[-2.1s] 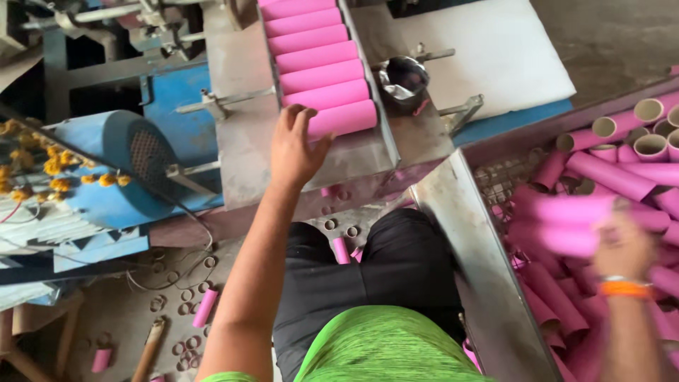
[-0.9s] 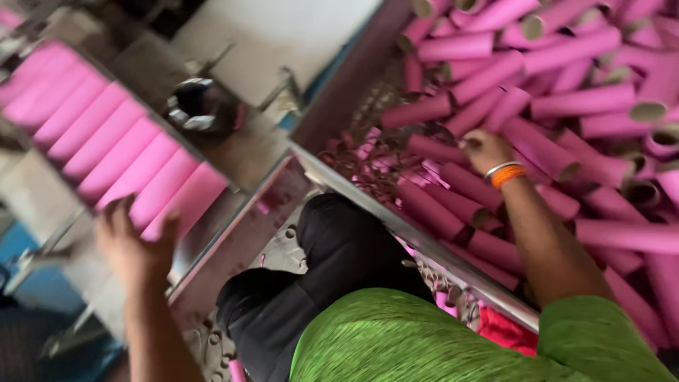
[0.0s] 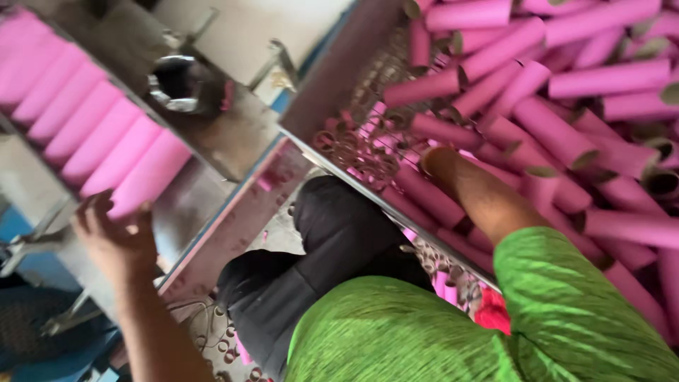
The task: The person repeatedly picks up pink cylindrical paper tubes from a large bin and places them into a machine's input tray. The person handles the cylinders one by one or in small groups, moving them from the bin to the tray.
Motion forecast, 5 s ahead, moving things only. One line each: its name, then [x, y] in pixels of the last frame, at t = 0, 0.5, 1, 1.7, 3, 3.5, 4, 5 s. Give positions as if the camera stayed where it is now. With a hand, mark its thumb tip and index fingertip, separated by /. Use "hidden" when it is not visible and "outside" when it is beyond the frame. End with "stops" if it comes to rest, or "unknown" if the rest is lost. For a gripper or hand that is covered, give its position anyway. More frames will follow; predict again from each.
pair of pink paper tubes: [138, 167] [148, 178] [125, 187] [48, 137] stops
pink paper tube: [435, 114] [421, 87] [185, 127] [160, 183] [84, 160] stops
pink paper tube: hidden [447, 114] [343, 155] hidden hidden hidden hidden hidden
pair of pink paper tubes: hidden hidden hidden hidden [443, 54] [207, 159] [175, 177] [126, 166]
left hand: [146, 205]/[108, 200] [155, 212]/[106, 206] [158, 219]/[111, 203] [157, 216]/[126, 196] [143, 211]/[107, 204] [188, 228]/[149, 208] [183, 223]/[146, 210] [140, 207]/[110, 207]
right hand: [425, 168]/[422, 166] [458, 77]/[456, 74] [216, 93]/[207, 82] [433, 86]/[435, 78] [462, 29]/[459, 16] [186, 139]/[174, 126] [322, 87]/[327, 76] [402, 136]/[401, 128]

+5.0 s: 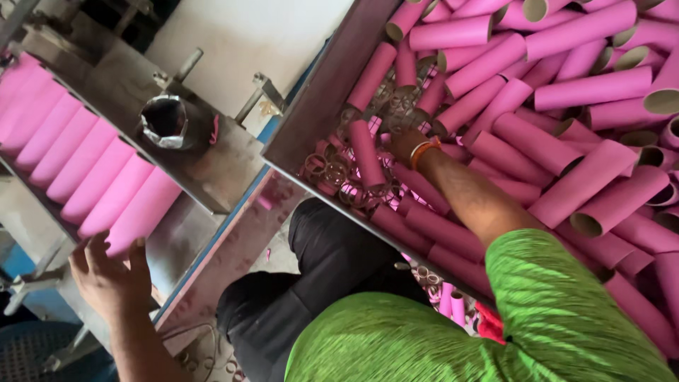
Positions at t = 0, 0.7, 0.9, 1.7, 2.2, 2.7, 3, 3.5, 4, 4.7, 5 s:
pair of pink paper tubes: [129, 204] [119, 194] [65, 155] [65, 155] [65, 155] [65, 155] [65, 155] hidden hidden hidden hidden
pair of pink paper tubes: hidden hidden hidden [190, 189] [170, 218] [133, 204] [132, 199] [95, 182] stops
pair of pink paper tubes: hidden hidden hidden hidden hidden hidden hidden [442, 195] [435, 196] [241, 131] [174, 220]
left hand: [140, 244]/[111, 247] [139, 249]/[103, 246] [139, 248]/[100, 247] [148, 231]/[106, 215] [140, 238]/[120, 222] [149, 233]/[116, 219] [138, 240]/[105, 237] [136, 248]/[109, 241] [150, 231]/[122, 224] [143, 256]/[99, 244] [193, 255]/[149, 236]
right hand: [394, 154]/[392, 146] [387, 168]/[387, 161] [388, 168]/[394, 165] [191, 153]/[196, 159] [252, 154]/[246, 139] [408, 150]/[410, 145] [373, 176]/[364, 149] [481, 187]/[480, 190] [467, 219]/[460, 222] [271, 99]/[261, 98] [197, 186]/[175, 187]

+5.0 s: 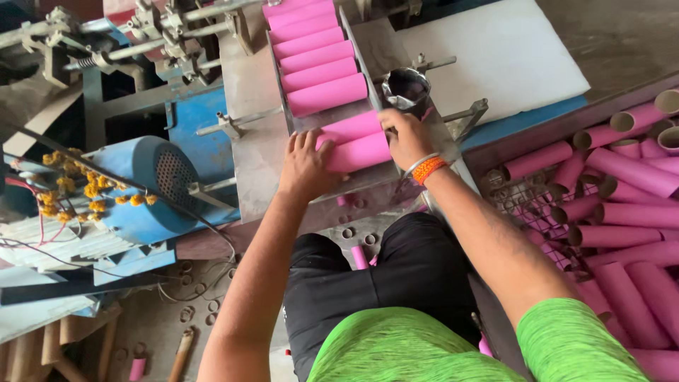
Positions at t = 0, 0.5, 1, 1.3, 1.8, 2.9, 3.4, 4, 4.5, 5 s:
pair of pink paper tubes: [355, 142] [332, 120] [334, 111] [323, 100] [332, 89] [311, 73] stops
pair of pink paper tubes: hidden hidden [552, 275] [550, 274] [543, 233] [333, 132] [318, 110] [310, 108] [322, 76] [322, 76]
pair of pink paper tubes: hidden hidden hidden hidden hidden hidden [598, 279] [573, 223] [547, 165] [343, 148]
left hand: [346, 177]/[332, 140] [318, 156]/[311, 124] [299, 139]/[293, 121] [293, 141]/[283, 123] [304, 130]/[292, 114] [332, 166]/[321, 140] [295, 144]/[282, 121] [296, 143]/[281, 124] [330, 153]/[312, 128] [337, 183]/[326, 155]
right hand: [391, 132]/[381, 121] [573, 229]/[575, 221] [558, 308]/[568, 277] [539, 314]/[535, 294] [510, 233]/[508, 229] [472, 132]/[464, 124] [608, 277]/[613, 272] [551, 281]/[548, 276] [598, 167]/[607, 145] [376, 131]/[379, 123]

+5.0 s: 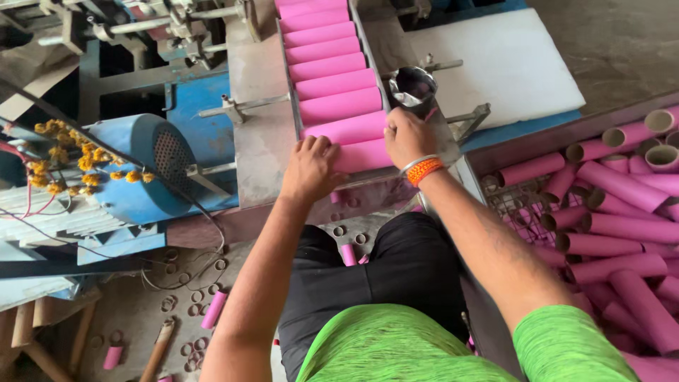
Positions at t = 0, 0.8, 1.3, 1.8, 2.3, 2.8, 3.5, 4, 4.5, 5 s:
pair of pink paper tubes: [352, 142] [338, 110] [331, 103] [338, 95] [329, 81] stops
pink paper tube: hidden hidden hidden hidden [535, 246] [419, 129] [347, 128] [332, 99] [331, 85] [331, 63]
pink paper tube: hidden hidden hidden [519, 244] [578, 248] [468, 93] [391, 125] [351, 134] [327, 112] [329, 95]
left hand: [346, 176]/[338, 148] [348, 141]/[335, 109] [314, 137]/[301, 114] [312, 136]/[303, 115] [321, 142]/[310, 121] [361, 168]/[342, 112] [334, 144]/[327, 114] [336, 153]/[333, 119] [324, 121]/[310, 96] [324, 127]/[315, 101]
right hand: [388, 128]/[392, 121] [564, 277]/[573, 270] [507, 240]/[527, 231] [513, 261]/[545, 249] [569, 249]/[570, 249] [440, 115]/[463, 90] [376, 129]/[381, 125] [452, 166]/[445, 154] [497, 198]/[508, 185] [485, 200]/[490, 180]

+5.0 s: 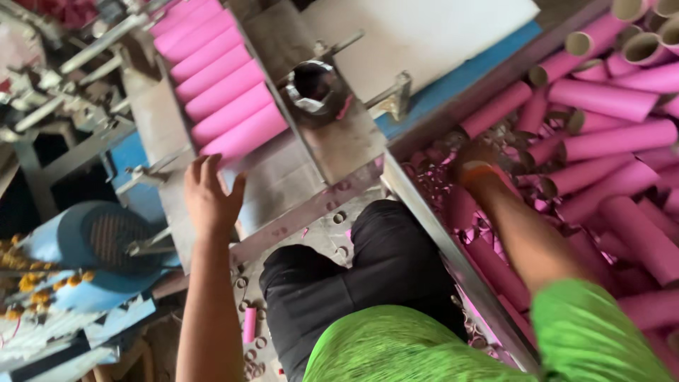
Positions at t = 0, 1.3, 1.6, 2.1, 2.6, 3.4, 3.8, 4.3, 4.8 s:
pink paper tube: [244, 136] [241, 121] [241, 121] hidden hidden hidden hidden hidden hidden
pair of pink paper tubes: hidden [264, 166] [266, 145] [240, 139] [244, 140] [231, 126] [227, 121] stops
pair of pink paper tubes: hidden hidden hidden [619, 205] [594, 198] [544, 201] [296, 182] [242, 190] [254, 148]
left hand: [242, 177]/[219, 157] [271, 197]/[252, 176] [268, 183]/[249, 154] [225, 179]/[209, 167] [241, 179]/[217, 166] [248, 179]/[221, 163] [282, 211]/[244, 173] [272, 214]/[245, 187] [241, 197]/[210, 176]
right hand: [450, 173]/[450, 149] [349, 127]/[354, 111] [542, 177]/[548, 174] [576, 211]/[611, 192] [540, 198]/[587, 178] [598, 207]/[589, 195] [371, 138]/[366, 119] [414, 147]/[409, 129] [583, 258]/[593, 250]

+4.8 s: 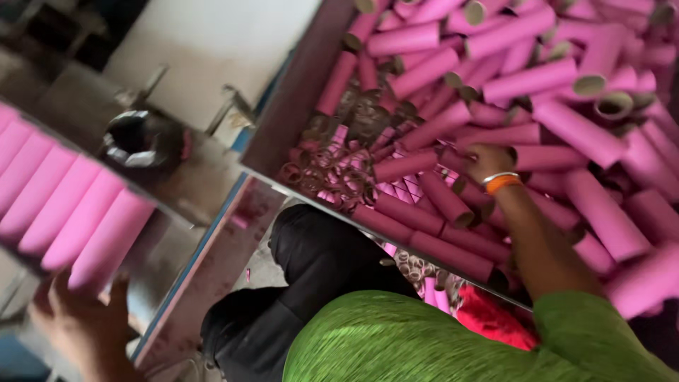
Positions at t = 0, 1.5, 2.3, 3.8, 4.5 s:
pair of pink paper tubes: [98, 231] [13, 261] [13, 261] [13, 261] hidden
pair of pink paper tubes: [456, 159] [240, 127] [133, 233] [91, 244] [109, 223]
pair of pink paper tubes: hidden hidden hidden [269, 118] [177, 241]
left hand: [126, 281]/[73, 282] [160, 269]/[101, 265] [171, 260]/[129, 249] [143, 263]/[98, 263] [158, 252]/[134, 237]
right hand: [461, 160]/[466, 150] [272, 90]/[268, 62] [373, 102]/[375, 92] [299, 84]/[297, 62] [299, 140]/[299, 129]

